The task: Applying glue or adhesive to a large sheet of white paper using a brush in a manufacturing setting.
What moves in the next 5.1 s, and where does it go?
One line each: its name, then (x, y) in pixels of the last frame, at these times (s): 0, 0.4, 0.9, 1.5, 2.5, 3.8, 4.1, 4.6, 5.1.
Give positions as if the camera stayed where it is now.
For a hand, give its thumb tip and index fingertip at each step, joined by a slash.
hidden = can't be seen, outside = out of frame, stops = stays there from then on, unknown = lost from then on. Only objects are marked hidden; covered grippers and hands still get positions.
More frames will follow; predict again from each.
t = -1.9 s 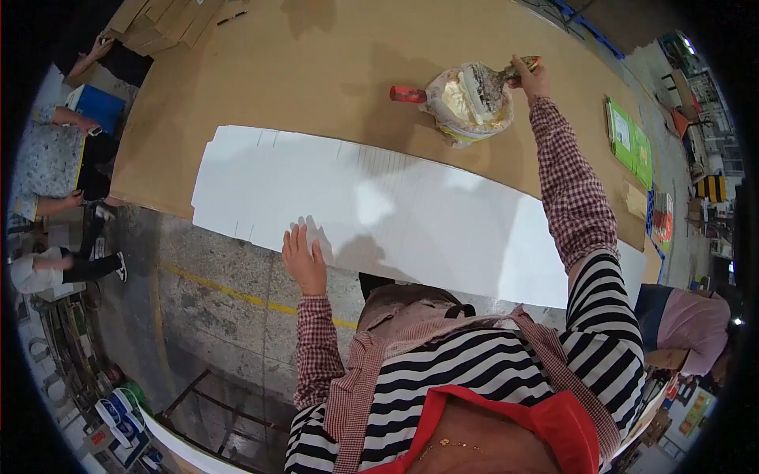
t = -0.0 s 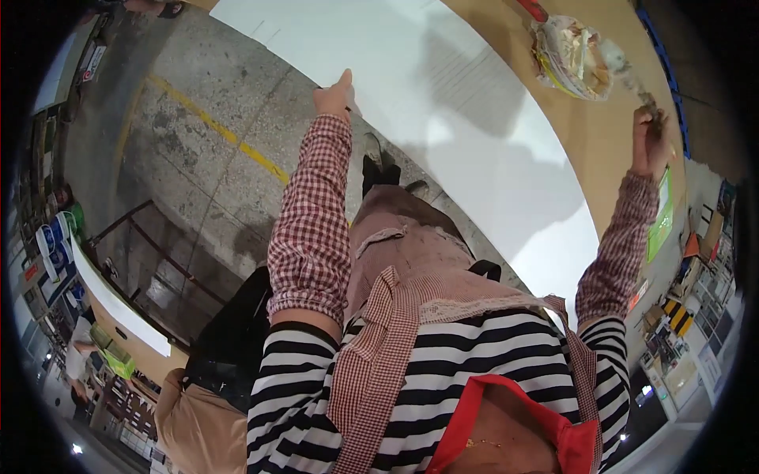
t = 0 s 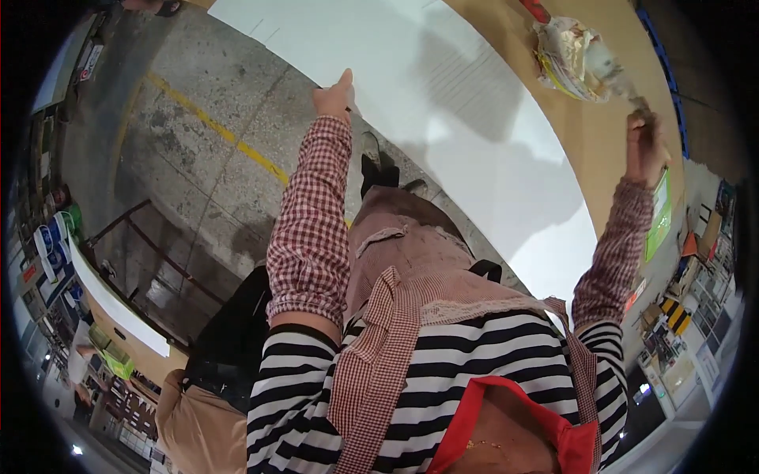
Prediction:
wide glue brush: (624, 88) (462, 97) (545, 204) (507, 168) (558, 228) (516, 124) (473, 60) (471, 64) (442, 69)
left hand: (349, 73)/(331, 88) (357, 75)/(337, 83) (351, 72)/(336, 81) (342, 75)/(337, 89) (342, 70)/(332, 87) (361, 78)/(349, 79) (363, 79)/(355, 79) (362, 78)/(356, 81) (369, 75)/(357, 79)
right hand: (660, 122)/(647, 105) (476, 106)/(482, 106) (554, 206)/(557, 209) (519, 176)/(522, 179) (570, 228)/(571, 232) (532, 124)/(535, 128) (488, 60)/(494, 65) (487, 61)/(493, 65) (455, 69)/(464, 73)

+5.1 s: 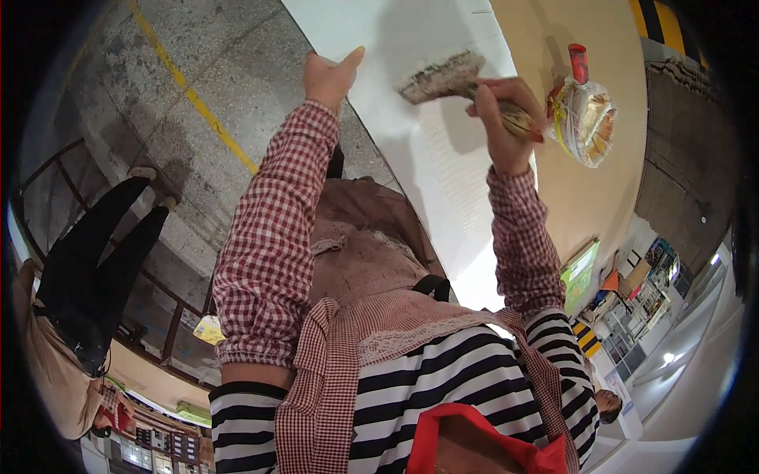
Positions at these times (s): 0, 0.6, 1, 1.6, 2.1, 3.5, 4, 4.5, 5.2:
wide glue brush: (465, 87) (466, 129) (467, 140) (486, 152) (501, 130) (498, 81) (490, 78) (491, 68) (468, 74)
right hand: (480, 94)/(487, 102) (480, 140)/(487, 144) (481, 158)/(488, 162) (496, 158)/(501, 165) (520, 134)/(521, 138) (523, 90)/(523, 100) (513, 84)/(514, 92) (517, 76)/(517, 88) (478, 82)/(486, 88)

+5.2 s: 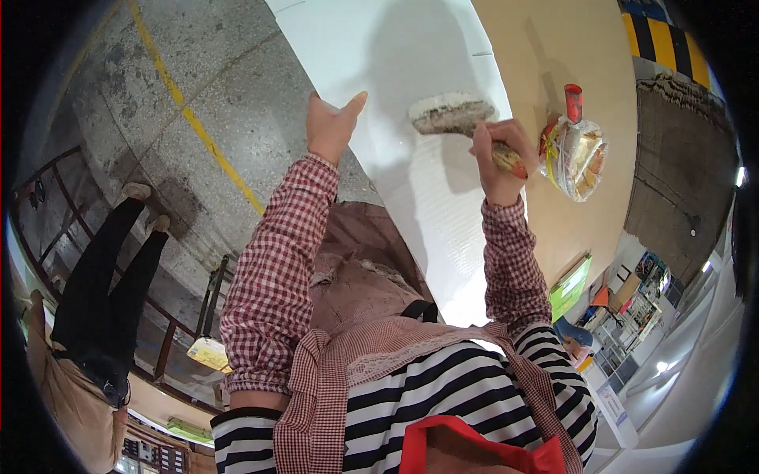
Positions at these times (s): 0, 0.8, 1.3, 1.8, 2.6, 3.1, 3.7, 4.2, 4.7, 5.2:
wide glue brush: (468, 123) (453, 126) (447, 139) (446, 140) (490, 138) (504, 142) (492, 152) (452, 161) (458, 199) (472, 219)
left hand: (364, 98)/(344, 89) (372, 92)/(345, 92) (372, 90)/(348, 87) (376, 93)/(358, 96) (369, 89)/(353, 89) (366, 91)/(353, 88) (369, 83)/(340, 92) (365, 119)/(350, 129) (361, 118)/(347, 129) (352, 130)/(346, 138)
right hand: (478, 131)/(485, 139) (468, 133)/(477, 142) (454, 140)/(465, 148) (456, 148)/(465, 154) (514, 137)/(517, 144) (525, 144)/(526, 151) (525, 156)/(520, 166) (465, 166)/(472, 173) (470, 201)/(476, 207) (484, 222)/(488, 229)

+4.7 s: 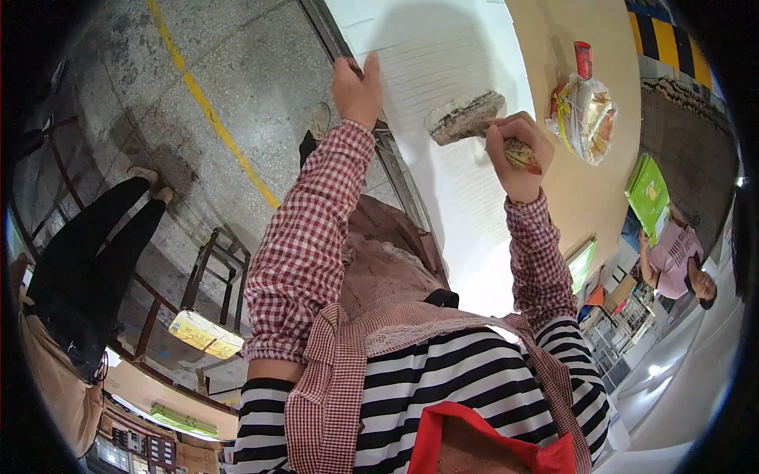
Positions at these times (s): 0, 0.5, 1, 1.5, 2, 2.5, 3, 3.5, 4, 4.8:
wide glue brush: (479, 126) (493, 152) (484, 166) (497, 198) (501, 218) (525, 239) (576, 146) (536, 135) (535, 163) (542, 179)
left hand: (376, 55)/(360, 70) (366, 66)/(359, 79) (392, 115)/(384, 123) (395, 132)/(392, 138) (404, 143)/(401, 147) (368, 133)/(373, 134) (362, 70)/(360, 71) (366, 72)/(363, 75) (368, 71)/(364, 72) (399, 148)/(396, 147)
right hand: (492, 128)/(499, 134) (506, 156)/(511, 163) (496, 174)/(501, 181) (507, 209)/(511, 213) (507, 228)/(512, 233) (538, 247)/(539, 246) (606, 166)/(599, 152) (547, 137)/(545, 137) (548, 169)/(547, 168) (559, 186)/(556, 184)

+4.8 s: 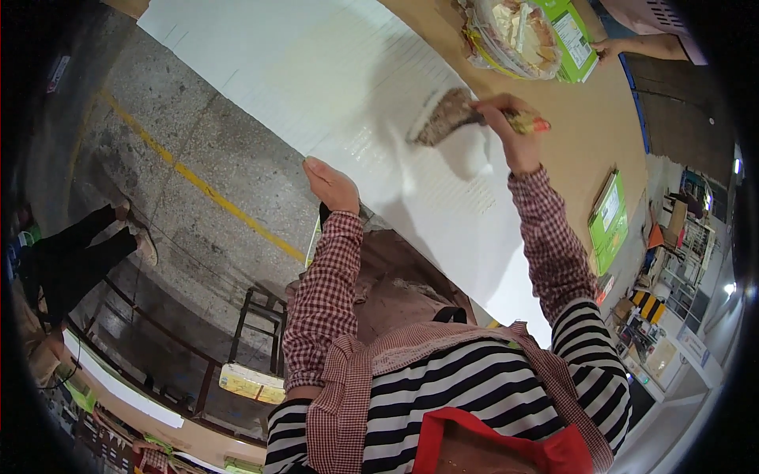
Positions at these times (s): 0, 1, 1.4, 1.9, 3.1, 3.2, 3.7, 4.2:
wide glue brush: (460, 114) (446, 117) (447, 162) (428, 107) (409, 108) (365, 85) (444, 176) (445, 189)
left hand: (311, 158)/(320, 158) (313, 159)/(322, 153) (308, 161)/(318, 155) (315, 162)/(326, 162) (302, 149)/(305, 153) (346, 177)/(350, 178) (358, 185)/(360, 190) (355, 181)/(361, 188)
right hand: (484, 110)/(481, 111) (466, 122)/(469, 121) (452, 148)/(460, 153) (439, 93)/(443, 98) (414, 98)/(421, 96) (376, 84)/(383, 79) (458, 179)/(461, 177) (456, 199)/(458, 197)

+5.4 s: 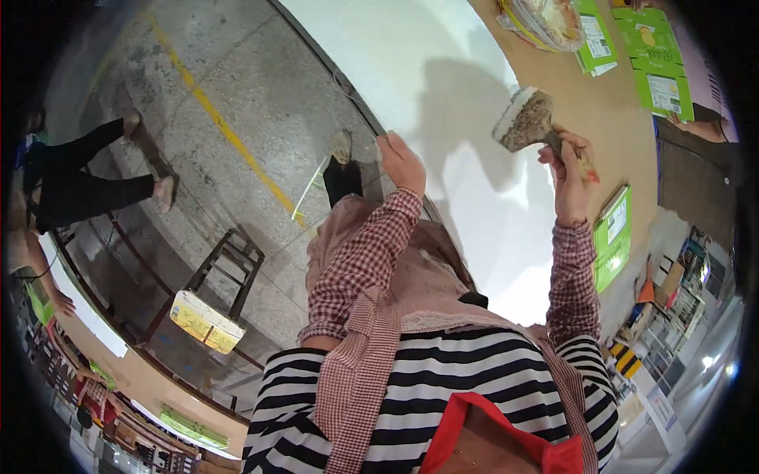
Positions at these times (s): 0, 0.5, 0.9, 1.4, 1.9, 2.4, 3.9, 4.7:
wide glue brush: (538, 128) (448, 54) (488, 161) (492, 181) (510, 206) (518, 190) (535, 111) (551, 212)
left hand: (393, 133)/(397, 140) (395, 131)/(400, 137) (392, 132)/(396, 136) (388, 133)/(392, 136) (389, 133)/(394, 134) (388, 129)/(392, 133) (370, 92)/(366, 95) (366, 98)/(352, 96)
right hand: (566, 146)/(562, 135) (460, 55)/(462, 54) (502, 168)/(504, 167) (505, 188)/(508, 190) (518, 205)/(523, 207) (533, 196)/(535, 199) (555, 115)/(555, 116) (572, 217)/(571, 219)

